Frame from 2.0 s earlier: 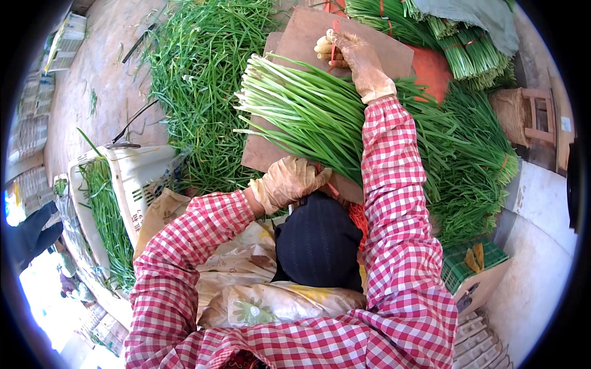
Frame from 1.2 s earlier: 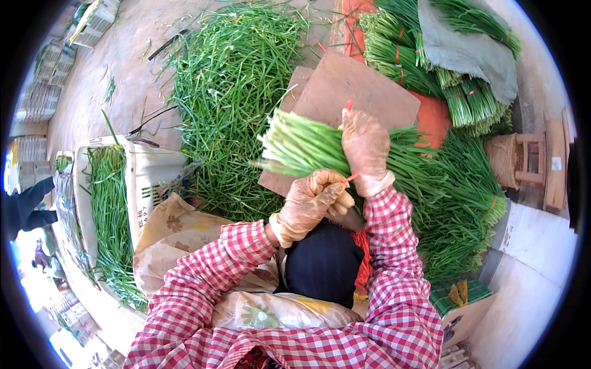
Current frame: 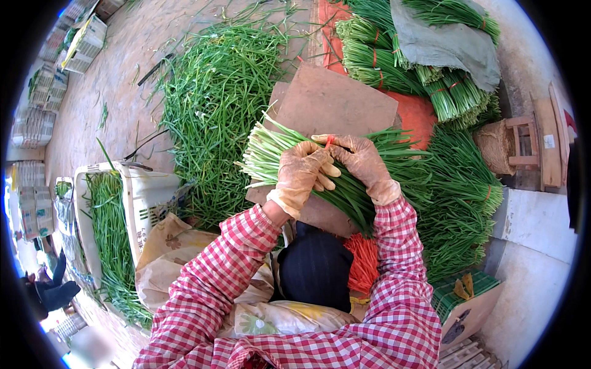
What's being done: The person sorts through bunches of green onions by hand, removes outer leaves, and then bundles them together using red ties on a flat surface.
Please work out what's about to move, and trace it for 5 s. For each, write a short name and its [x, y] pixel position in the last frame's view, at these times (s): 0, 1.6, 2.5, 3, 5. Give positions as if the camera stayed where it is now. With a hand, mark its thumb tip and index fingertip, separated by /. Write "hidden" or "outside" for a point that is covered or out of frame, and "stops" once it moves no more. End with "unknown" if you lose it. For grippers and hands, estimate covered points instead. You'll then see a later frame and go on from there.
large bundle of green onions: [344, 173] [347, 163] [346, 152] [365, 136] [348, 145]
red plastic tie: [330, 141] [311, 162] [290, 165] [294, 155] hidden
left hand: [324, 147]/[327, 157] [310, 201]/[299, 151] [296, 129]/[294, 117] [277, 125]/[304, 125] [293, 137]/[291, 106]
right hand: [330, 147]/[320, 141] [316, 182]/[317, 180] [282, 193]/[276, 200] [285, 195]/[291, 172] [289, 144]/[288, 141]

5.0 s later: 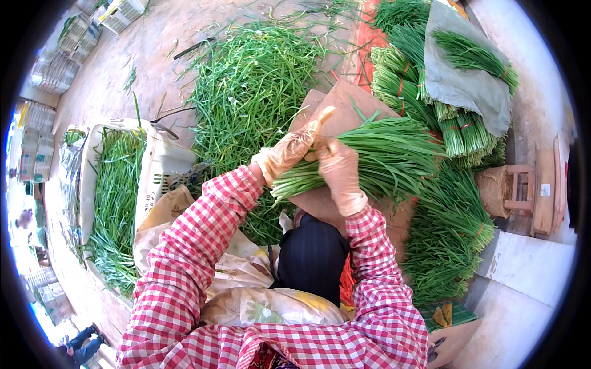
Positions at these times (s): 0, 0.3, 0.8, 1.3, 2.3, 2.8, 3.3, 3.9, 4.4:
large bundle of green onions: [365, 157] [365, 157] [368, 166] [368, 173] [383, 255] [443, 280] stops
red plastic tie: hidden [327, 152] [335, 184] [333, 189] [412, 247] [470, 279] [463, 295] stops
red plastic tie: hidden hidden hidden hidden hidden hidden hidden [397, 277] [353, 254]
left hand: [324, 137]/[324, 111] [326, 200]/[317, 146] [319, 172]/[317, 150] [307, 202]/[306, 161] [264, 172]/[259, 139] [265, 197]/[264, 170] [252, 187]/[249, 160] [300, 205]/[306, 182] [365, 275]/[371, 260]
right hand: [318, 142]/[317, 140] [333, 159]/[323, 172] [334, 214]/[326, 218] [379, 221]/[395, 193] [394, 277]/[405, 265] [452, 290]/[457, 303] [351, 259]/[366, 251] [379, 280]/[366, 280] [340, 285]/[340, 280]

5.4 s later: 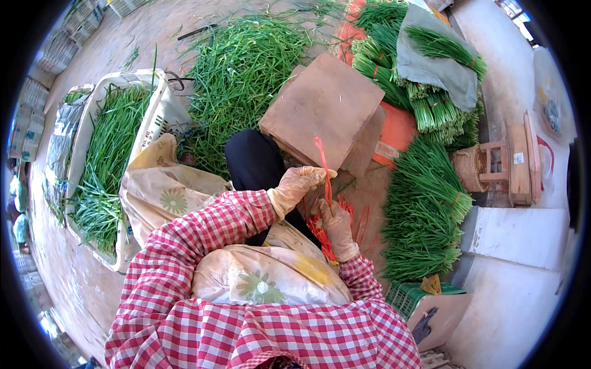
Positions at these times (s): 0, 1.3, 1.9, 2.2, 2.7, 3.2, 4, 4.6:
red plastic tie: [327, 180] [322, 128] [320, 113] [347, 103] [334, 114] [331, 111] [227, 119] [227, 119]
handful of loose green onions: [96, 212] [96, 212] [96, 212] [96, 212] [103, 211] [101, 231] [37, 238] [160, 173]
left hand: [326, 175]/[333, 174] [313, 155]/[311, 155] [278, 167]/[280, 151] [146, 214]/[140, 197] [138, 221]/[118, 178] [114, 223]/[108, 223] unknown
right hand: [322, 202]/[318, 209] [326, 119]/[319, 121] [352, 77]/[354, 87] [348, 78]/[361, 79] [308, 92]/[318, 91] [308, 85]/[318, 84] [79, 230]/[45, 188] [193, 181]/[173, 148]

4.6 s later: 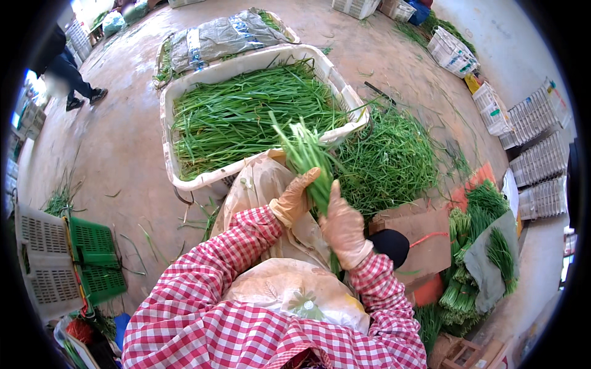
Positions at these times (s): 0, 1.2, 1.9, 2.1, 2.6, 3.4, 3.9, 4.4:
handful of loose green onions: [319, 184] [283, 234] [290, 241] [281, 239] [283, 237] [292, 239] [299, 242] [296, 243]
left hand: [313, 168]/[327, 168] [279, 257]/[281, 233] [275, 254]/[280, 227] [264, 244]/[272, 229] [267, 247]/[270, 226] [284, 258]/[286, 233] [284, 263]/[279, 222] [288, 266]/[287, 229]
right hand: [324, 211]/[342, 181] [382, 165]/[380, 164] [318, 183]/[320, 181] [376, 165]/[376, 165] [350, 208]/[354, 204] [308, 225]/[319, 205] [349, 187]/[352, 190] [318, 204]/[312, 211]

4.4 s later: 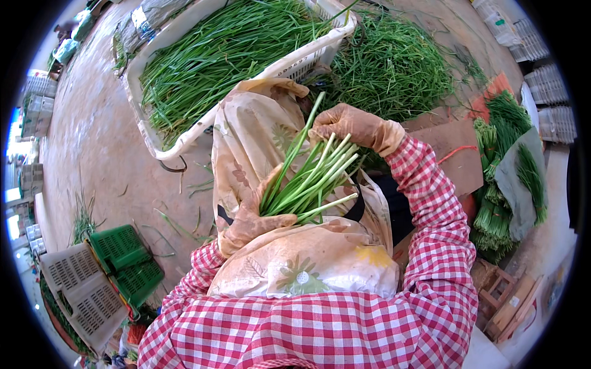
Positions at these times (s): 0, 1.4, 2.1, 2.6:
handful of loose green onions: [297, 184] [275, 174] [278, 171] [286, 174]
left hand: [293, 215]/[286, 169] [259, 178]/[272, 163] [258, 179]/[254, 157] [267, 185]/[230, 150]
right hand: [315, 131]/[313, 139] [407, 73]/[409, 72] [386, 124]/[378, 133] [321, 140]/[316, 114]

